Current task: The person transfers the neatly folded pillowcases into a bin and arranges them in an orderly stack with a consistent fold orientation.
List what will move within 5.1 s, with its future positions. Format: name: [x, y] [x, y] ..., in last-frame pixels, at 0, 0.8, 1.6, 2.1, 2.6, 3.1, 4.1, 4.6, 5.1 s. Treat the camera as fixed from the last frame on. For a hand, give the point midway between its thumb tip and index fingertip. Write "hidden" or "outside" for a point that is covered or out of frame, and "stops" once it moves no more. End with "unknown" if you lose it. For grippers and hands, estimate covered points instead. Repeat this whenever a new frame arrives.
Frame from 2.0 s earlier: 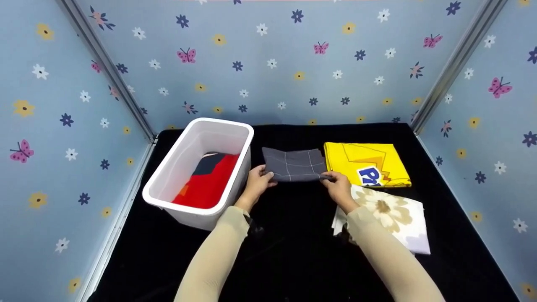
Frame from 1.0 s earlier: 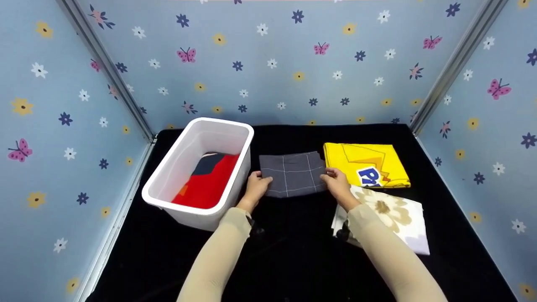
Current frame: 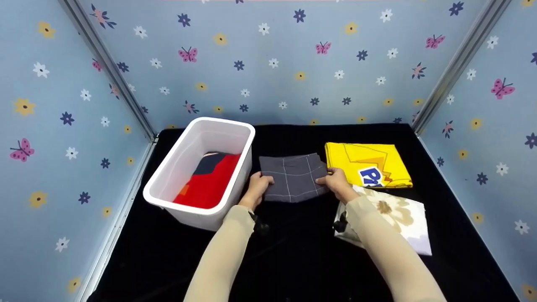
dark gray grid-pattern pillowcase: [293, 178] [294, 182] [299, 174] [302, 167] [303, 161] [303, 154] [296, 144] [289, 143] [282, 142]
left hand: [267, 174] [266, 172] [270, 162] [271, 156] [272, 149] [271, 142] [262, 131] [253, 126] [246, 130]
right hand: [315, 172] [312, 172] [317, 164] [321, 157] [323, 152] [323, 145] [317, 135] [313, 135] [306, 131]

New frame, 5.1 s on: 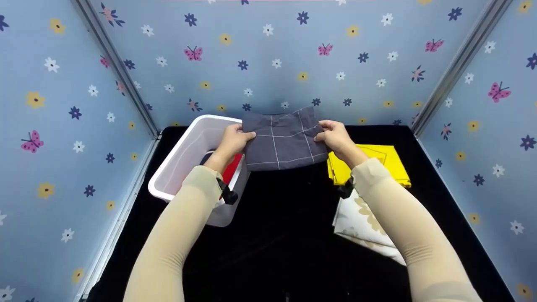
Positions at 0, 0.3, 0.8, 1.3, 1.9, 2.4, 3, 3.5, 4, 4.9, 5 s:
dark gray grid-pattern pillowcase: [284, 140] [277, 143] [271, 144] [262, 144] [251, 149] [247, 153] [246, 153] [236, 148] [224, 147] [205, 155] [203, 157]
left hand: [249, 128] [243, 130] [237, 128] [226, 131] [214, 133] [212, 135] [209, 134] [196, 136] [181, 141] [160, 161] [160, 163]
right hand: [307, 130] [302, 129] [295, 130] [287, 127] [271, 130] [267, 135] [270, 143] [265, 135] [255, 129] [238, 130] [237, 131]

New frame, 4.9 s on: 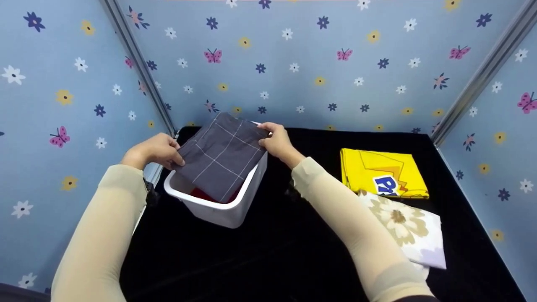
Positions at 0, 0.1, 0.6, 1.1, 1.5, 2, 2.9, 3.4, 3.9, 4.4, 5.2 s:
dark gray grid-pattern pillowcase: [221, 156] [219, 158] [219, 161] [225, 175] stops
left hand: [177, 160] [177, 162] [177, 167] [180, 159] [188, 152] [208, 148] [229, 146] [239, 146] [248, 144] [259, 144] [284, 147]
right hand: [253, 133] [252, 133] [249, 135] [257, 133] [270, 131] [284, 133] [304, 134] [311, 138] [319, 143] [327, 147] [335, 151]

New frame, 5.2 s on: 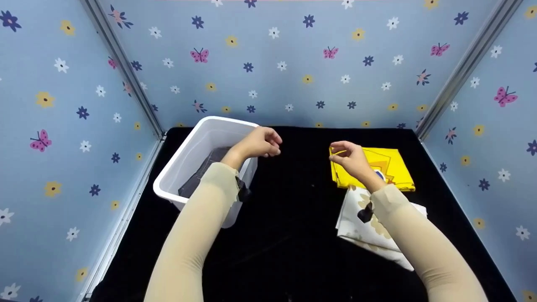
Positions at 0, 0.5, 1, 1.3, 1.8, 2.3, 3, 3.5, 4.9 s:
left hand: [274, 145] [287, 151] [293, 161] [295, 167] [305, 180] [317, 190] [329, 202] [333, 208] [336, 209]
right hand: [325, 148] [329, 153] [336, 158] [338, 163] [346, 169] [354, 176] [364, 185] [366, 193] [368, 194]

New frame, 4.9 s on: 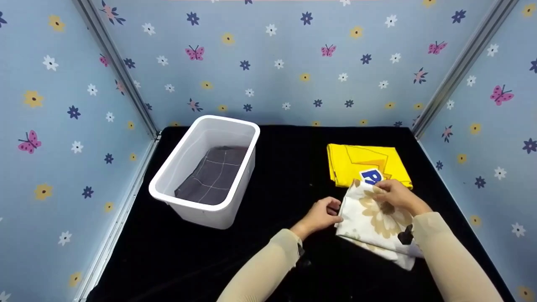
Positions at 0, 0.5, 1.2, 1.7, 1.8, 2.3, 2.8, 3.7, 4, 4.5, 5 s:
white floral pillowcase: [379, 222] [379, 222] [374, 204] [361, 186] [360, 184] [355, 178] [356, 178] [356, 180] [355, 180] [349, 182] [340, 181]
left hand: [335, 208] [337, 203] [335, 196] [333, 191] [333, 190] [332, 184] [330, 184] [329, 183] [329, 183] [320, 180] [310, 176]
right hand: [367, 193] [367, 188] [371, 176] [371, 161] [370, 160] [368, 154] [368, 154] [368, 155] [367, 155] [361, 157] [356, 162]

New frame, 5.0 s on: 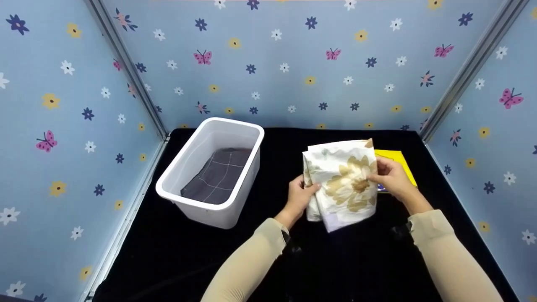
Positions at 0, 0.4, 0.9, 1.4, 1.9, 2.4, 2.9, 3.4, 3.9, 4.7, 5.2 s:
white floral pillowcase: [341, 183] [338, 184] [335, 179] [334, 174] [330, 173] [324, 175] [319, 173] [309, 173] [304, 168] [295, 164] [284, 159]
left hand: [313, 178] [308, 176] [305, 171] [304, 162] [299, 161] [294, 162] [289, 160] [281, 156] [274, 152] [264, 145] [255, 140]
right hand: [359, 164] [355, 166] [353, 163] [353, 159] [349, 160] [344, 160] [338, 159] [330, 162] [326, 159] [317, 155] [308, 150]

